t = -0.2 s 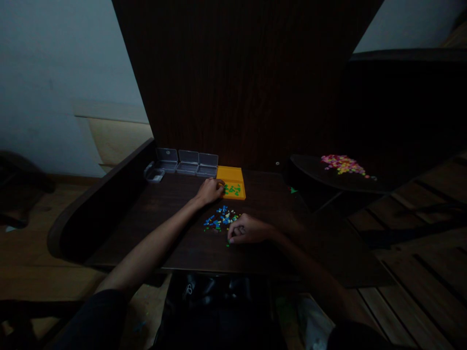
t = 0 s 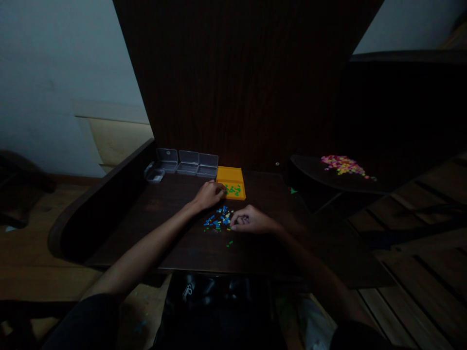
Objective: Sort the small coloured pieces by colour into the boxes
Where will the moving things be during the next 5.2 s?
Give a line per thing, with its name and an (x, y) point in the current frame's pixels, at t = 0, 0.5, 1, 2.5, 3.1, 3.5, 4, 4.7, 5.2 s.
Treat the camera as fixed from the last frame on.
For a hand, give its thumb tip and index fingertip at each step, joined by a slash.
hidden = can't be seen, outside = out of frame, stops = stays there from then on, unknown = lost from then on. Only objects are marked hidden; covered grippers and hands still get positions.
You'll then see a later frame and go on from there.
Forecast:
small green piece: (231, 228) (236, 189) hidden hidden hidden hidden hidden hidden hidden
small green piece: hidden (230, 243) (230, 243) (226, 187) hidden hidden hidden hidden hidden
small green piece: hidden hidden hidden (230, 242) (230, 238) (234, 204) (236, 183) hidden hidden
left hand: (224, 191)/(226, 192) (227, 237)/(231, 234) (227, 248)/(227, 246) (225, 186)/(225, 187) (220, 188)/(223, 188) (220, 190)/(223, 191) (225, 212)/(230, 214) (230, 227)/(233, 229) (227, 227)/(231, 228)
right hand: (232, 229)/(231, 228) (236, 189)/(235, 190) (235, 187)/(233, 187) (232, 244)/(230, 244) (231, 240)/(230, 239) (235, 205)/(233, 205) (236, 184)/(234, 184) (233, 184)/(231, 184) (237, 211)/(236, 213)

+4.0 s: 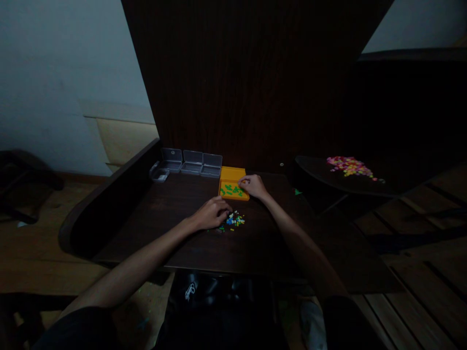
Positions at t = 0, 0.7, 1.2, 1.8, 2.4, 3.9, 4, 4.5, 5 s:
small green piece: hidden hidden hidden hidden hidden hidden hidden (222, 229) (228, 200)
left hand: (228, 212)/(233, 214) (233, 227)/(236, 229) (231, 227)/(234, 229) (235, 214)/(235, 216) (229, 188)/(230, 190) (220, 232)/(224, 234) (219, 232)/(224, 234) (219, 229)/(222, 232) (227, 201)/(227, 203)
right hand: (239, 184)/(238, 184) (237, 184)/(235, 185) (240, 211)/(239, 213) (242, 225)/(240, 226) (243, 226)/(239, 226) (234, 186)/(232, 186) (234, 186)/(232, 186) (235, 191)/(233, 191) (238, 202)/(235, 202)

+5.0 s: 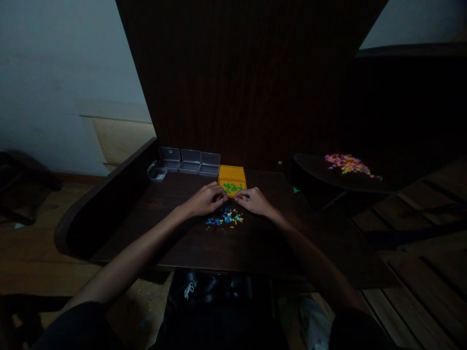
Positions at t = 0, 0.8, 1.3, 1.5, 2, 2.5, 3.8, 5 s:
small green piece: hidden hidden (238, 215) (237, 214) (238, 187) hidden hidden hidden
left hand: (225, 200)/(226, 202) (225, 185)/(226, 187) (230, 195)/(233, 197) (232, 213)/(236, 215) (233, 222)/(235, 222) (233, 223)/(233, 223) (229, 183)/(230, 184) (214, 208)/(219, 207)
right hand: (237, 200)/(233, 201) (241, 218)/(237, 216) (239, 217)/(237, 217) (239, 215)/(237, 215) (238, 185)/(237, 187) (240, 185)/(238, 186) (225, 232)/(222, 230) (242, 187)/(240, 188)

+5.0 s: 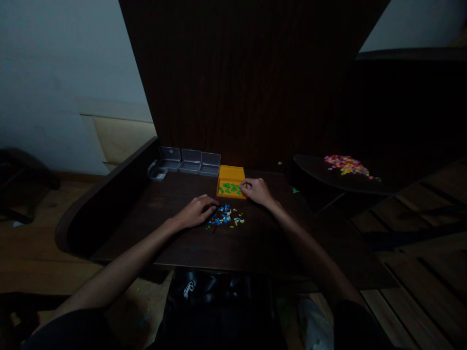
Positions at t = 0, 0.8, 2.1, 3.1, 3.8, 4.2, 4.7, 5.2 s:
small green piece: (207, 228) (209, 227) (231, 180) hidden hidden hidden hidden hidden
left hand: (214, 208)/(219, 207) (209, 228)/(209, 230) (231, 179)/(230, 179) (229, 181)/(228, 185) (225, 206)/(226, 207) (222, 220)/(227, 217) (224, 219)/(231, 214) (219, 216)/(223, 214)
right hand: (242, 187)/(240, 188) (240, 185)/(237, 185) (219, 222)/(215, 220) (222, 219)/(219, 219) (233, 188)/(232, 189) (234, 187)/(233, 187) (231, 206)/(229, 206) (238, 213)/(233, 213)

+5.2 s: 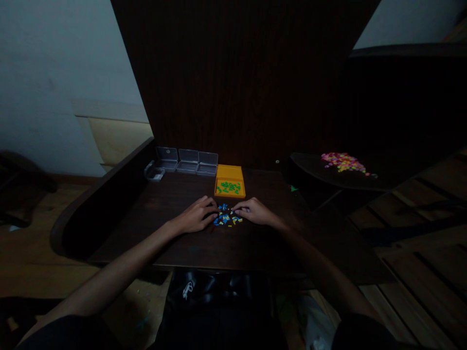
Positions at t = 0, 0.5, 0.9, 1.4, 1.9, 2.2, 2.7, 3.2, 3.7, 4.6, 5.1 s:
left hand: (217, 215)/(221, 214) (208, 194)/(215, 194) (211, 198)/(219, 196) (213, 211)/(217, 211) (216, 215)/(217, 217) (217, 213)/(220, 214) (216, 215)/(221, 215) (208, 201)/(217, 196) (216, 203)/(222, 198) (201, 190)/(204, 184) (200, 191)/(202, 185)
right hand: (236, 212)/(231, 212) (237, 207)/(233, 208) (233, 213)/(232, 213) (233, 214)/(231, 214) (239, 215)/(229, 216) (238, 216)/(228, 216) (237, 216)/(227, 215) (249, 199)/(241, 196) (245, 198)/(241, 194) (247, 196)/(248, 199) (249, 196)/(250, 199)

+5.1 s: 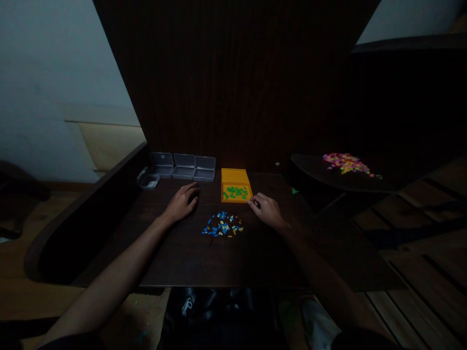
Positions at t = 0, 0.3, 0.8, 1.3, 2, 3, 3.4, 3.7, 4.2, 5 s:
yellow hinged plastic box: (236, 186) (238, 185) (238, 185) (237, 186) (238, 184) (234, 176) stops
clear hinged plastic box: (204, 169) (204, 169) (204, 169) (204, 169) (204, 169) (204, 169) (204, 169) (204, 169) (205, 171) (225, 185)
left hand: (197, 198)/(200, 192) (198, 198)/(200, 192) (209, 200)/(212, 192) (219, 211)/(227, 200) (217, 209)/(224, 199) (204, 195)/(205, 185) (204, 188)/(204, 178) (204, 183)/(205, 177) (201, 182)/(207, 180) (213, 204)/(227, 196)
right hand: (249, 202)/(251, 205) (251, 202)/(252, 205) (256, 191)/(254, 192) (249, 177)/(249, 183) (251, 180)/(250, 182) (246, 173)/(245, 175) (248, 173)/(248, 174) (253, 178)/(253, 179) (252, 191)/(250, 194) (233, 209)/(240, 183)

